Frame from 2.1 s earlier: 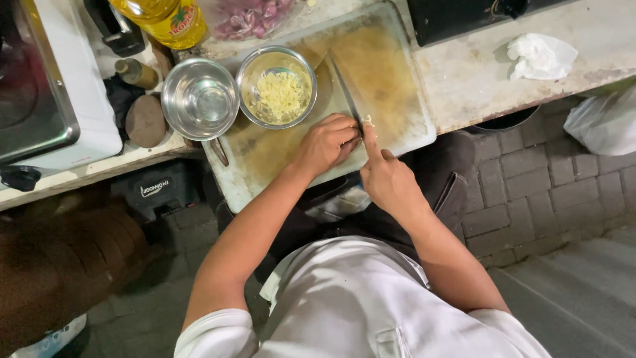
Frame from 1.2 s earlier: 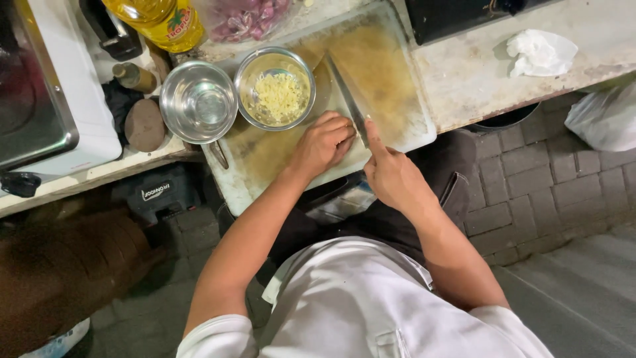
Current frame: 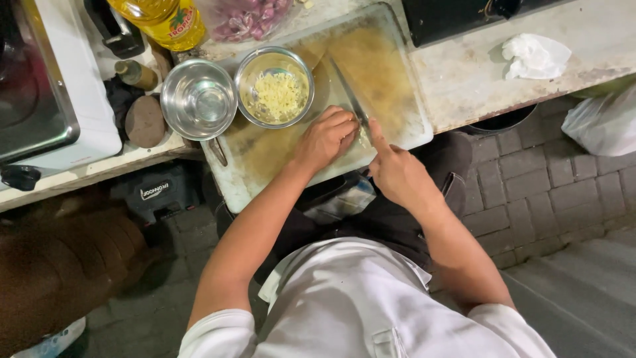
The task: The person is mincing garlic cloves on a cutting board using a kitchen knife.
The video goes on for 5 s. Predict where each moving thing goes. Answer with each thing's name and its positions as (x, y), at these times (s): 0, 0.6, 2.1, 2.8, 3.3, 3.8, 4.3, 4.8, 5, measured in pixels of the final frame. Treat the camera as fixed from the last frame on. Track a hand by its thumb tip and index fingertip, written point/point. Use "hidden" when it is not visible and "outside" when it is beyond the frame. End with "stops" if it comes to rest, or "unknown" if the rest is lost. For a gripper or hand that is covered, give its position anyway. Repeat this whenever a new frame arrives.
kitchen knife with black handle: (361, 116) (358, 117) (360, 109) (362, 109) (357, 113) (357, 115) (355, 116) (384, 116) (371, 113)
left hand: (358, 128)/(350, 137) (356, 131)/(350, 137) (358, 129)/(358, 128) (360, 127)/(356, 129) (358, 128)/(351, 132) (351, 130)/(350, 129) (352, 131)/(351, 130) (352, 129)/(350, 128) (359, 125)/(360, 118)
right hand: (380, 162)/(373, 122) (374, 163)/(368, 124) (374, 151)/(371, 111) (379, 160)/(373, 120) (371, 160)/(369, 118) (369, 162)/(369, 121) (366, 162)/(366, 121) (403, 153)/(395, 114) (384, 162)/(382, 122)

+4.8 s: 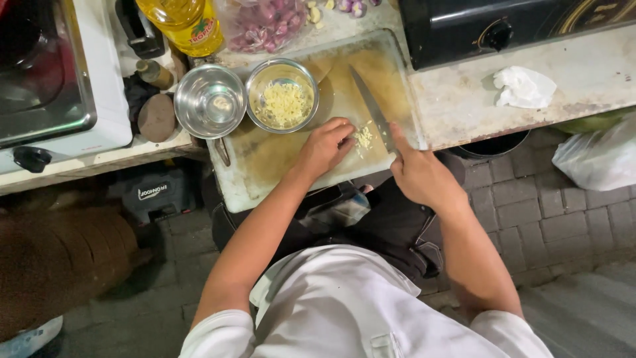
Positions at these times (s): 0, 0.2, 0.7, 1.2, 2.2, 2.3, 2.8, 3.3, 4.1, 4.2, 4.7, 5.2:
kitchen knife with black handle: (383, 127) (371, 124) (366, 129) (363, 127) (315, 93) (290, 89) (277, 63) (297, 60) (411, 168) (391, 170) (360, 180) (327, 171)
left hand: (352, 139)/(350, 138) (359, 136)/(360, 129) (350, 145)/(343, 147) (356, 142)/(351, 142) (285, 75)/(289, 59) (273, 60)/(278, 54) (284, 76)/(285, 82) (295, 94)/(290, 99) (345, 120)/(353, 106) (356, 127)/(357, 104) (375, 120)/(359, 93) (257, 59)/(235, 30)
right hand: (399, 162)/(393, 127) (380, 171)/(381, 133) (374, 177)/(377, 139) (368, 173)/(373, 135) (346, 126)/(344, 119) (323, 118)/(320, 110) (312, 87)/(311, 79) (327, 85)/(328, 76) (424, 191)/(420, 181) (404, 195)/(402, 184) (360, 189)/(360, 183) (350, 217)/(349, 197)

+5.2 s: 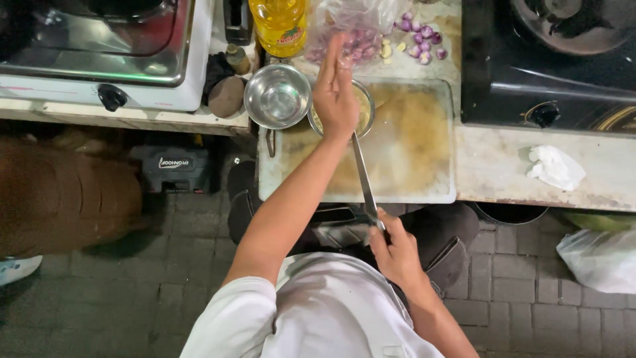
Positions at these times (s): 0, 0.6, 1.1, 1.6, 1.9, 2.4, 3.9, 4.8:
kitchen knife with black handle: (365, 184) (351, 186) (366, 183) (354, 173) (369, 169) (367, 177) (367, 180) (388, 186)
left hand: (341, 67)/(333, 39) (281, 69)/(324, 41) (266, 69)/(328, 40) (332, 84)/(340, 57) (333, 98)/(331, 64) (328, 95)/(311, 51) (328, 84)/(298, 48) (353, 138)/(365, 136)
right hand: (374, 232)/(378, 213) (363, 215)/(362, 207) (377, 213)/(376, 204) (369, 211)/(367, 193) (380, 202)/(377, 187) (380, 207)/(377, 193) (380, 208)/(377, 195) (396, 217)/(395, 204)

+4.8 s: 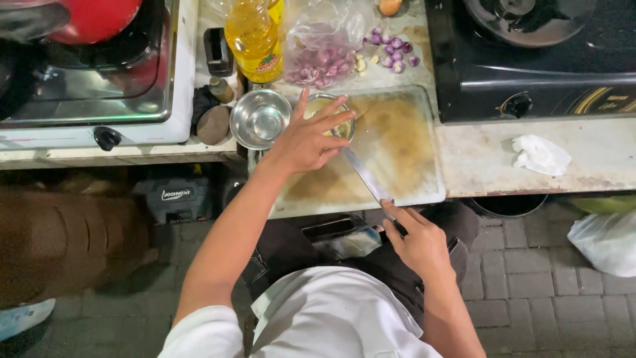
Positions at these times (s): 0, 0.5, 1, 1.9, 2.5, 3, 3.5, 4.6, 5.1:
kitchen knife with black handle: (376, 191) (438, 232) (445, 234) (445, 188) (400, 183) (395, 182) (397, 180) (393, 191) (396, 198)
peeled garlic clove: (361, 65) (361, 65) (373, 101) (398, 172) hidden hidden hidden (384, 186) (383, 183)
left hand: (338, 150)/(349, 147) (346, 96)/(338, 101) (361, 65)/(372, 66) (390, 176)/(393, 181) (436, 166)/(443, 140) (433, 161)/(439, 133) (434, 159)/(436, 133) (385, 191)/(380, 181) (377, 186)/(376, 182)
right hand: (387, 220)/(385, 208) (441, 260)/(445, 240) (448, 262)/(451, 244) (446, 225)/(448, 202) (407, 220)/(401, 197) (400, 227)/(396, 200) (401, 224)/(393, 197) (399, 232)/(398, 204) (403, 241)/(402, 211)

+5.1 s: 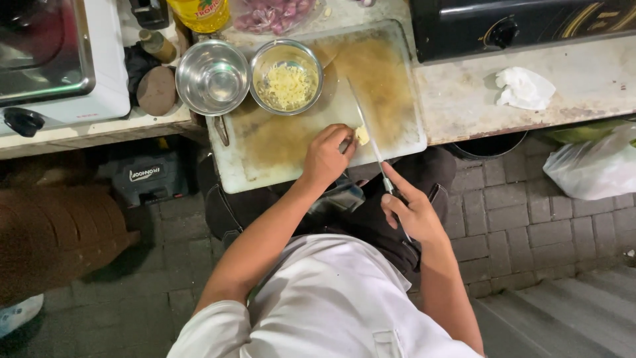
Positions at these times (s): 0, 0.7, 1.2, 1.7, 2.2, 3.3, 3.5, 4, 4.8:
kitchen knife with black handle: (377, 151) (390, 147) (373, 135) (367, 125) (362, 125) (359, 124) (361, 125) (356, 123) (352, 118)
left hand: (356, 139)/(354, 136) (362, 142)/(360, 139) (358, 146)/(361, 143) (361, 140)/(355, 142) (359, 142)/(350, 145) (355, 150)/(350, 145) (357, 147)/(355, 144) (353, 148)/(349, 146) (352, 146)/(346, 146)
right hand: (388, 196)/(384, 164) (397, 189)/(402, 158) (386, 173)/(380, 140) (381, 173)/(376, 136) (375, 166)/(370, 131) (373, 165)/(366, 129) (377, 169)/(369, 133) (372, 163)/(364, 126) (365, 161)/(361, 126)

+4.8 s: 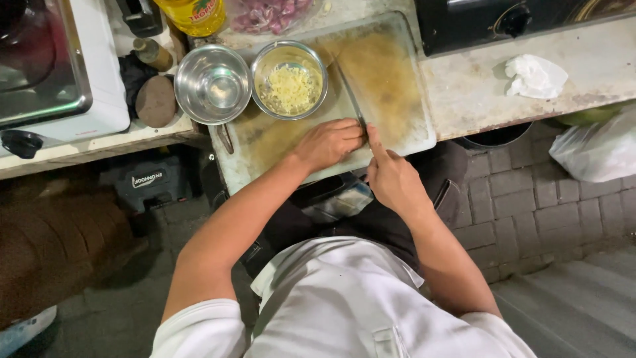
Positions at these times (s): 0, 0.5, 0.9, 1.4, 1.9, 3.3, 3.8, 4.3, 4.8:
left hand: (362, 148)/(355, 147) (361, 149)/(355, 146) (359, 149)/(354, 147) (358, 149)/(351, 150) (354, 145)/(356, 141) (348, 141)/(346, 142) (349, 141)/(344, 142) (349, 142)/(343, 142) (352, 139)/(339, 144)
right hand: (377, 164)/(370, 127) (379, 166)/(371, 128) (373, 163)/(368, 127) (377, 164)/(370, 127) (380, 160)/(374, 121) (370, 166)/(368, 127) (364, 163)/(361, 123) (363, 161)/(361, 123) (359, 160)/(359, 122)

